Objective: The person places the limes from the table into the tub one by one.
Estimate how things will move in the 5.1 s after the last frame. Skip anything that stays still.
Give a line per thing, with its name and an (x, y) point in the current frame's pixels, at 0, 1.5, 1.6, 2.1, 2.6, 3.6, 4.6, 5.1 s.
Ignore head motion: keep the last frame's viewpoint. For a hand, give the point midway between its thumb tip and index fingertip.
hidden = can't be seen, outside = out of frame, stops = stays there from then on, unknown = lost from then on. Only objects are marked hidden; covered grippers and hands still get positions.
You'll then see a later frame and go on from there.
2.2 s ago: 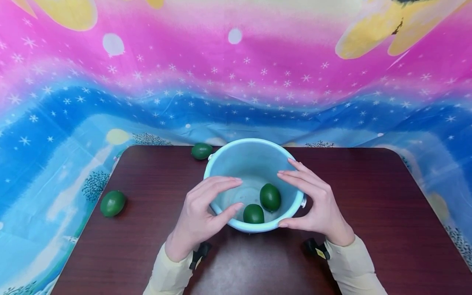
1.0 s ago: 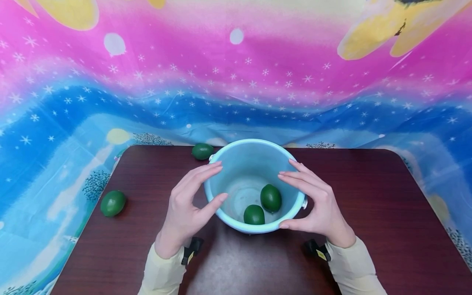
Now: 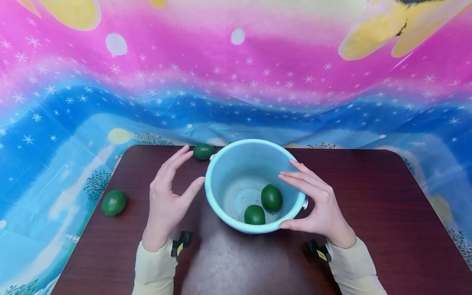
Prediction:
left hand: (200, 166) (151, 159) (151, 159) (148, 159) (144, 163) (130, 184) (122, 196) (123, 196)

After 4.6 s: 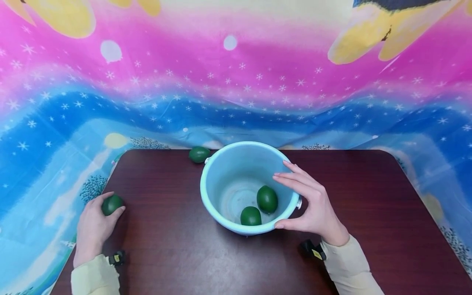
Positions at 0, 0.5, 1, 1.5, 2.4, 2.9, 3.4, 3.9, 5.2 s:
green lime: (111, 206) (113, 205) (115, 204) (117, 203) (125, 181) (136, 169) (141, 165) (148, 162) (178, 159)
left hand: (118, 200) (119, 200) (121, 200) (122, 199) (128, 177) (138, 167) (144, 164) (152, 162) (179, 164)

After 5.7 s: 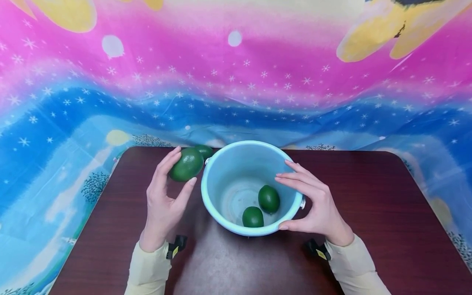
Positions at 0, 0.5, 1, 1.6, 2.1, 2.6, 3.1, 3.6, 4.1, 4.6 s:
green lime: (186, 165) (195, 167) (205, 169) (213, 171) (215, 175) (220, 179) (223, 182) (222, 183) (222, 184) (229, 202)
left hand: (189, 167) (198, 171) (208, 173) (215, 177) (215, 179) (220, 184) (224, 185) (222, 185) (222, 186) (219, 183)

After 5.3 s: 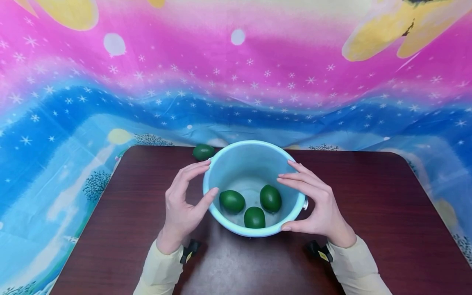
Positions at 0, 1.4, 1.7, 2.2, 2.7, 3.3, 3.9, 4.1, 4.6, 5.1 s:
left hand: (214, 179) (196, 157) (196, 152) (198, 147) (196, 144) (203, 145) (209, 151) stops

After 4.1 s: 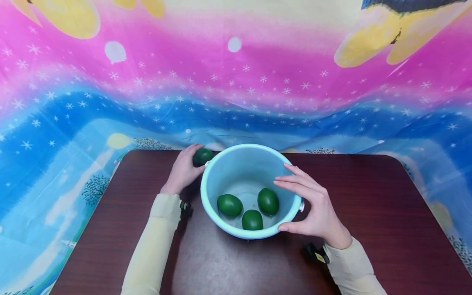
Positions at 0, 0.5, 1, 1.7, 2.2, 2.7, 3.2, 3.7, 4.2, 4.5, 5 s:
green lime: (203, 157) (203, 157) (204, 158) (205, 158) (201, 155) (198, 156) (197, 156) (197, 157) (196, 158) (193, 155) (192, 157)
left hand: (207, 155) (207, 156) (207, 157) (207, 156) (204, 155) (202, 156) (201, 156) (201, 158) (199, 158) (197, 157) (195, 158)

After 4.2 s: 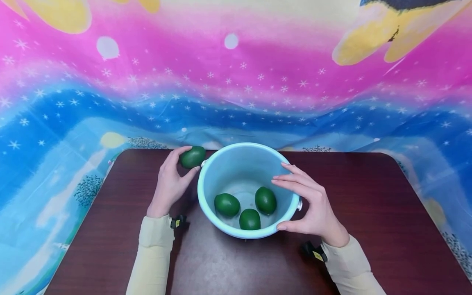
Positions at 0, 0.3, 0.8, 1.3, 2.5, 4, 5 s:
green lime: (192, 157) (190, 155) (189, 157) (182, 157) (201, 172) (229, 181) (237, 184)
left hand: (196, 158) (194, 156) (192, 158) (184, 160) (205, 175) (230, 185) (237, 187)

